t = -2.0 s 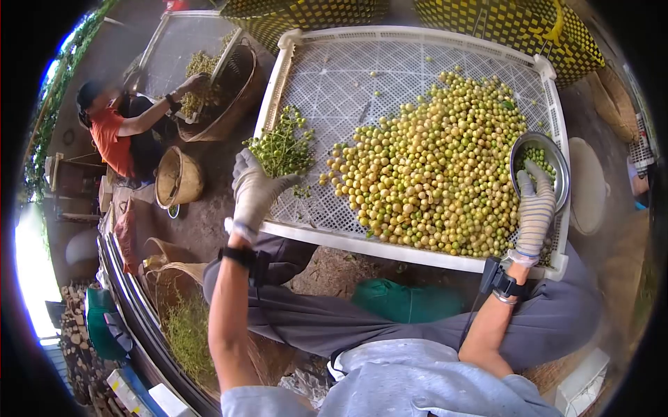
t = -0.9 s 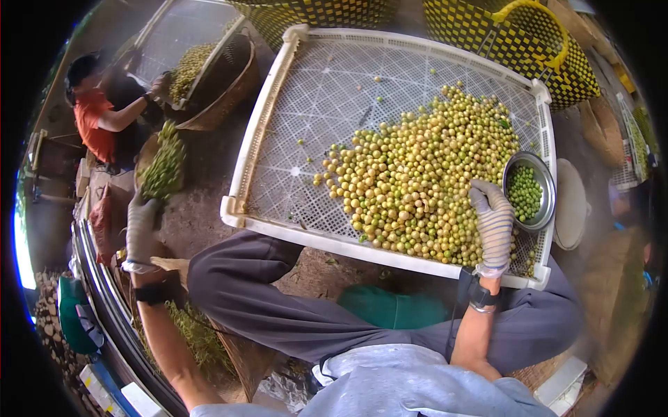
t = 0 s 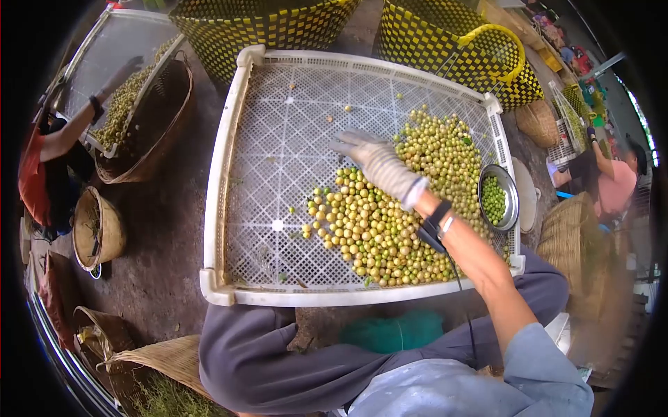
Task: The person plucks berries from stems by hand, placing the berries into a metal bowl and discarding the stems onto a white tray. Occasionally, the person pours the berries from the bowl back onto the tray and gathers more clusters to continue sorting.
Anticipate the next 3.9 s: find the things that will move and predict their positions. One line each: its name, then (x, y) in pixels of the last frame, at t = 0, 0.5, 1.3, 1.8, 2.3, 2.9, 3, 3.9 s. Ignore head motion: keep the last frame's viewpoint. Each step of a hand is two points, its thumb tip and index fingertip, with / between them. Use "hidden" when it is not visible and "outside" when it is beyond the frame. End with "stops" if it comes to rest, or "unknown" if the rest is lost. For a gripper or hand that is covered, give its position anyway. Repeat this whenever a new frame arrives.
left hand: (212, 275)/(217, 268) (183, 306)/(179, 299) (416, 296)/(409, 288) (378, 272)/(379, 252) (372, 216)/(362, 198) (364, 248)/(363, 240) (360, 247)/(362, 238) (334, 224)/(334, 215)
right hand: (359, 152)/(336, 147) (365, 180)/(357, 172) (414, 292)/(419, 284) (436, 317)/(439, 311) (456, 291)/(454, 280) (410, 254)/(406, 245) (404, 251)/(399, 241) (384, 226)/(384, 216)

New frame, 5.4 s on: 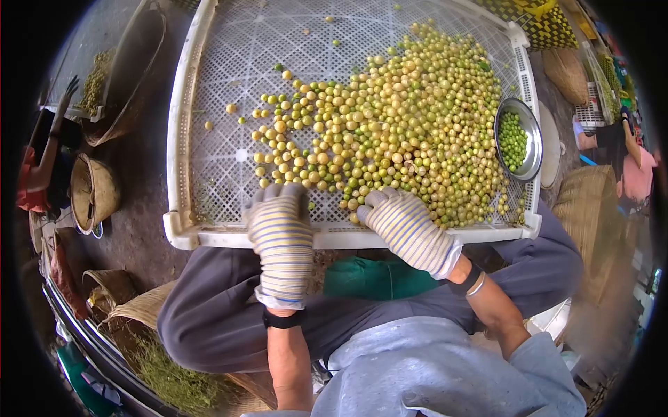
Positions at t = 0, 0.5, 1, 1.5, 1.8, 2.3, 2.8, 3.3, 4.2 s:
left hand: (301, 199)/(298, 193) (311, 206)/(307, 196) (252, 195)/(247, 183) (303, 197)/(285, 189) (298, 188)/(286, 185) (332, 285)/(331, 277) (221, 256)/(214, 201) (138, 50)/(147, 46) (526, 371)/(536, 369)
right hand: (371, 222)/(368, 214) (373, 172)/(363, 180) (336, 147)/(331, 142) (315, 161)/(317, 152) (312, 151)/(307, 141) (303, 150)/(305, 147) outside/(449, 10) unknown

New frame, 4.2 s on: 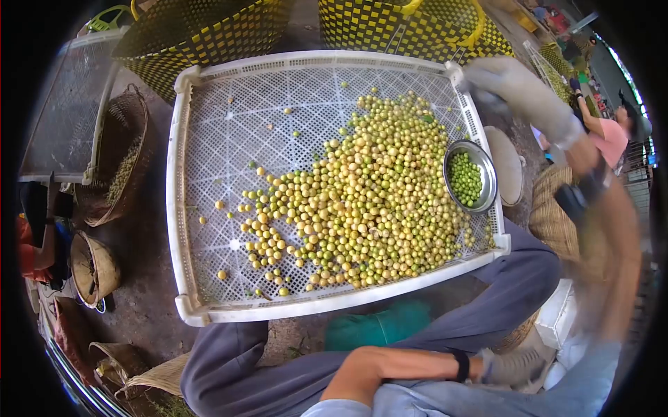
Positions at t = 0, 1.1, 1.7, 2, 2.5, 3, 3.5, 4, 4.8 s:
left hand: (528, 370)/(538, 365) (290, 236)/(285, 223) (277, 202)/(272, 200) (295, 194)/(288, 191) (241, 173)/(239, 169) (249, 164)/(251, 159) (238, 154)/(247, 158) (277, 169)/(281, 177) (335, 326)/(332, 325)
right hand: (467, 76)/(466, 94) (307, 186)/(311, 181) (312, 170)/(316, 169) (309, 146)/(304, 150) (293, 171)/(288, 169) (293, 151)/(290, 159) (282, 154)/(276, 159) (283, 172)/(278, 167) (280, 176)/(281, 170)

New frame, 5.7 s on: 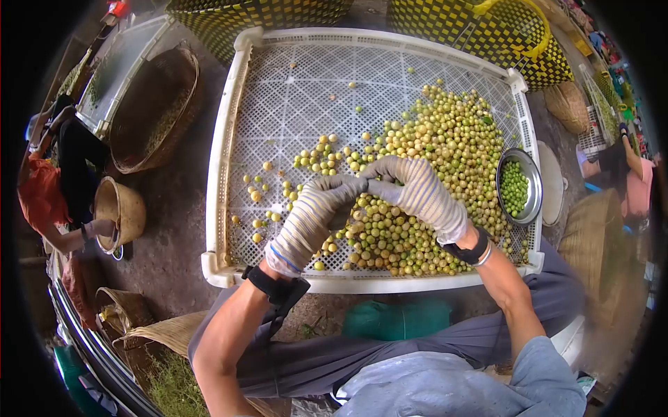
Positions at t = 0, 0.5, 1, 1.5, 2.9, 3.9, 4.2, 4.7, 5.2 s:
left hand: (360, 182)/(359, 196) (306, 180)/(303, 178) (305, 169)/(302, 165) (302, 156)/(303, 156) (506, 195)/(516, 173) (320, 188)/(323, 180) (326, 172)/(332, 157) (347, 138)/(352, 124) (370, 136)/(370, 122)
right hand: (367, 186)/(365, 176) (359, 159)/(367, 156) (378, 134)/(371, 137) (370, 174)/(371, 172) (539, 183)/(536, 176) (361, 205)/(350, 189) (401, 190)/(397, 173) (405, 124)/(404, 121) (385, 117)/(383, 113)

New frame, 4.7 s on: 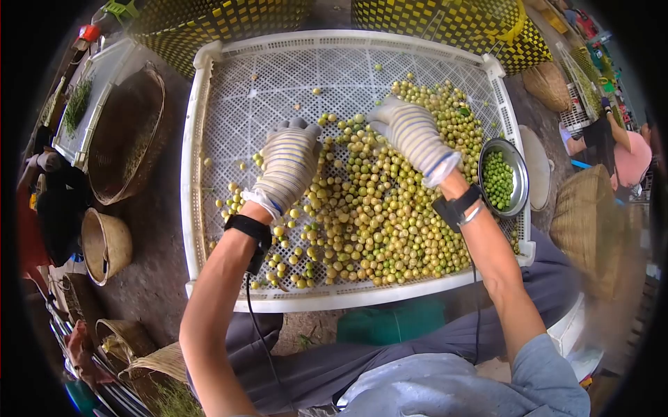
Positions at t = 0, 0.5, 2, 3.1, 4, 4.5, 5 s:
left hand: (316, 149)/(318, 133) (339, 144)/(338, 129) (309, 161)/(306, 151) (355, 121)/(353, 115) (291, 228)/(292, 217) (309, 211)/(313, 202) (388, 238)/(384, 221)
right hand: (376, 127)/(374, 123) (353, 122)/(351, 117) (348, 137)/(343, 135) (395, 215)/(387, 208) (360, 150)/(356, 146) (372, 167)/(374, 163) (453, 229)/(453, 207)

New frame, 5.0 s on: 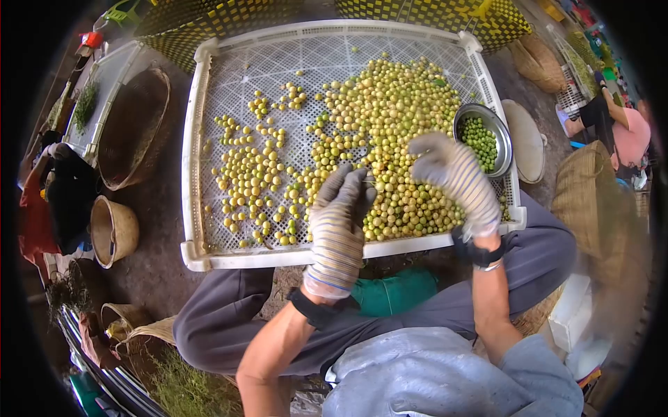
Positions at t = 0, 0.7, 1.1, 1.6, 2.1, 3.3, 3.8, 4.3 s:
left hand: (350, 178)/(349, 166) (306, 257)/(302, 243) (307, 273)/(304, 258) (316, 292)/(317, 283) (274, 248)/(267, 240) (293, 199)/(286, 197) (338, 218)/(345, 191) (345, 209)/(352, 176)
right hand: (415, 170)/(416, 152) (327, 261)/(327, 243) (326, 223)/(325, 219) (309, 170)/(303, 167) (297, 172)/(294, 166) (315, 183)/(309, 198) (391, 134)/(381, 148) (377, 194)/(378, 180)

